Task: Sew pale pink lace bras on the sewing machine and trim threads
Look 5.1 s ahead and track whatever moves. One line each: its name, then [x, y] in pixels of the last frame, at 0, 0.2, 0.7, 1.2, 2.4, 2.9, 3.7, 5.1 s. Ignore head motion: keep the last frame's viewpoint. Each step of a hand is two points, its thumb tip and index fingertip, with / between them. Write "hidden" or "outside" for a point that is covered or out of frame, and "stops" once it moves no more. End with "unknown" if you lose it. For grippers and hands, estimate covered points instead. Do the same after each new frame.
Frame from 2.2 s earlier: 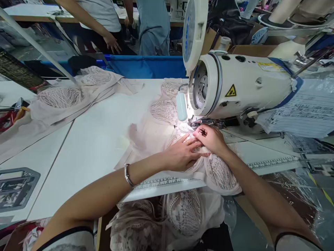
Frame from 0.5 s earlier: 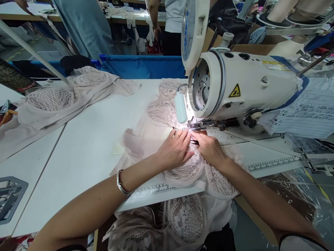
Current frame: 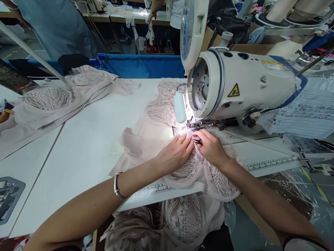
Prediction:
pale pink lace bra: [199, 166] [199, 166] [195, 161] [197, 164] [194, 156] [192, 151] [192, 147] [194, 148]
orange and black thread snips: [197, 141] [197, 142] [193, 136] [208, 158] [200, 145] [199, 141] [200, 140] [206, 145]
left hand: [192, 150]/[191, 143] [189, 150]/[191, 145] [184, 140]/[190, 141] [191, 153]/[188, 151] [189, 150]/[190, 147] [187, 144]/[188, 142] [189, 147]/[188, 140] [191, 146]/[190, 143]
right hand: [197, 139]/[192, 136] [197, 140]/[188, 135] [195, 135]/[189, 136] [204, 152]/[207, 157] [206, 145]/[191, 132] [204, 140]/[190, 132] [201, 138]/[190, 132] [209, 144]/[193, 137]

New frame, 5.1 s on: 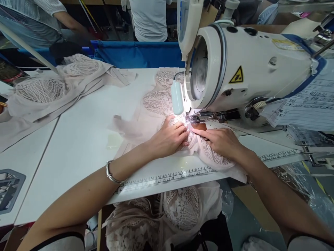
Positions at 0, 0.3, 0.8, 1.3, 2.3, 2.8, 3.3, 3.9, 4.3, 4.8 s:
pale pink lace bra: [193, 142] [193, 140] [193, 138] [192, 135] stops
pale pink lace bra: [158, 96] [158, 96] [158, 96] [158, 96] [90, 83] [50, 52] [138, 249] hidden hidden hidden
orange and black thread snips: [206, 139] [204, 136] [206, 136] [205, 131] [148, 120] [148, 120] [175, 179] [236, 250] [228, 208] [230, 200]
left hand: [189, 139]/[188, 136] [190, 140]/[187, 134] [191, 139]/[187, 133] [184, 128]/[184, 127] [30, 32]/[71, 42] outside [148, 206]/[155, 196] outside [169, 219]/[161, 226] [163, 217]/[147, 215]
right hand: [209, 138]/[192, 130] [208, 133]/[190, 126] [207, 131]/[192, 130] [201, 127]/[192, 124] [148, 107]/[146, 111] [144, 101]/[146, 114] [159, 189]/[174, 189] outside [220, 232]/[226, 221] [223, 220]/[226, 210]

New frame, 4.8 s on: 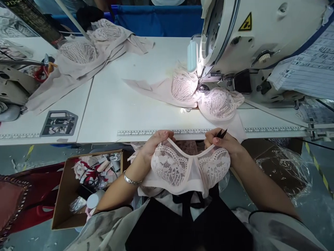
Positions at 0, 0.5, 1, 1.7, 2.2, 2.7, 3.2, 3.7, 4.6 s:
pale pink lace bra: [192, 169] [190, 172] [245, 174] [208, 156] [203, 149] [204, 149] [226, 163] [222, 157] [230, 157]
orange and black thread snips: [221, 135] [208, 154] [269, 160] [229, 156] [249, 147] [242, 138] [234, 156] [245, 147] [248, 137]
left hand: [173, 133]/[161, 142] [186, 127]/[172, 139] [219, 175]/[219, 162] [198, 146]/[198, 147] [182, 135]/[180, 135] [181, 135]/[179, 134] [215, 166]/[215, 157] [212, 145]/[205, 150] [210, 147]/[208, 154]
right hand: [213, 141]/[218, 147] [199, 167]/[196, 164] [242, 170]/[248, 176] [214, 151]/[213, 159] [230, 142]/[233, 149] [226, 133]/[226, 136] [216, 156]/[221, 161] [223, 150]/[228, 145] [227, 136]/[228, 127]

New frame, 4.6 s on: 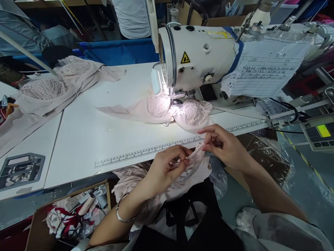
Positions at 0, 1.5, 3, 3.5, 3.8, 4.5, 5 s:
pale pink lace bra: [192, 171] [194, 171] [187, 160] [185, 159] [184, 160] [211, 175] [203, 167]
orange and black thread snips: [215, 143] [207, 146] [240, 142] [240, 137] [248, 136] [228, 158] [225, 146]
left hand: [187, 159]/[185, 167] [208, 154]/[202, 154] [164, 154]/[159, 150] [162, 151]/[153, 148] [165, 154]/[156, 150] [207, 159]/[207, 167] [209, 153]/[208, 157]
right hand: [199, 145]/[198, 137] [197, 148]/[200, 145] [221, 144]/[222, 141] [221, 141]/[222, 142] [225, 139]/[228, 141] [211, 157]/[213, 162] [224, 143]/[212, 151]

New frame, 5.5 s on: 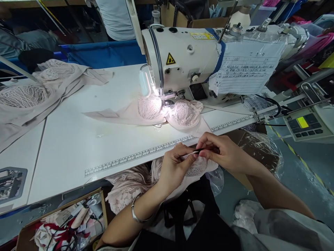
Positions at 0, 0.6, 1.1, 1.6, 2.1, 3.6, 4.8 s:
pale pink lace bra: [194, 169] [194, 169] [187, 166] [236, 199] [162, 181] [150, 165] [150, 165]
orange and black thread snips: [202, 150] [201, 148] [211, 153] [308, 185] [187, 165] [177, 115] [177, 108]
left hand: [201, 151]/[202, 157] [202, 150]/[202, 157] [192, 144]/[192, 146] unknown
right hand: [196, 153]/[199, 151] [195, 151]/[197, 148] [199, 156]/[196, 152] [283, 218]/[257, 195] [184, 168]/[189, 170] [182, 112]/[166, 110] [171, 109]/[174, 111]

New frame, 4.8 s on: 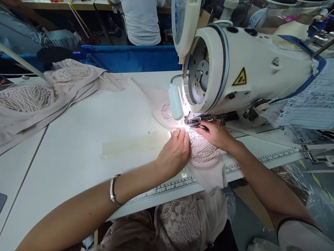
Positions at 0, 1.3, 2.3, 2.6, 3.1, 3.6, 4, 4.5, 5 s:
pale pink lace bra: [193, 139] [190, 147] [189, 151] [185, 151] [177, 146] [172, 143] [173, 143] [170, 140] [170, 138]
orange and black thread snips: [204, 128] [200, 137] [200, 137] [199, 136] [198, 136] [198, 138] [200, 141] stops
left hand: [188, 145]/[189, 134] [179, 136]/[187, 130] [187, 143]/[189, 145] [191, 147]/[194, 139] [188, 139]/[188, 142] [183, 135]/[182, 142] [183, 135]/[184, 137] [182, 133]/[180, 135] [183, 136]/[181, 132]
right hand: [195, 129]/[199, 131] [206, 134]/[190, 128] [202, 136]/[189, 129] [202, 136]/[189, 129] [202, 136]/[189, 129] [200, 130]/[190, 132] stops

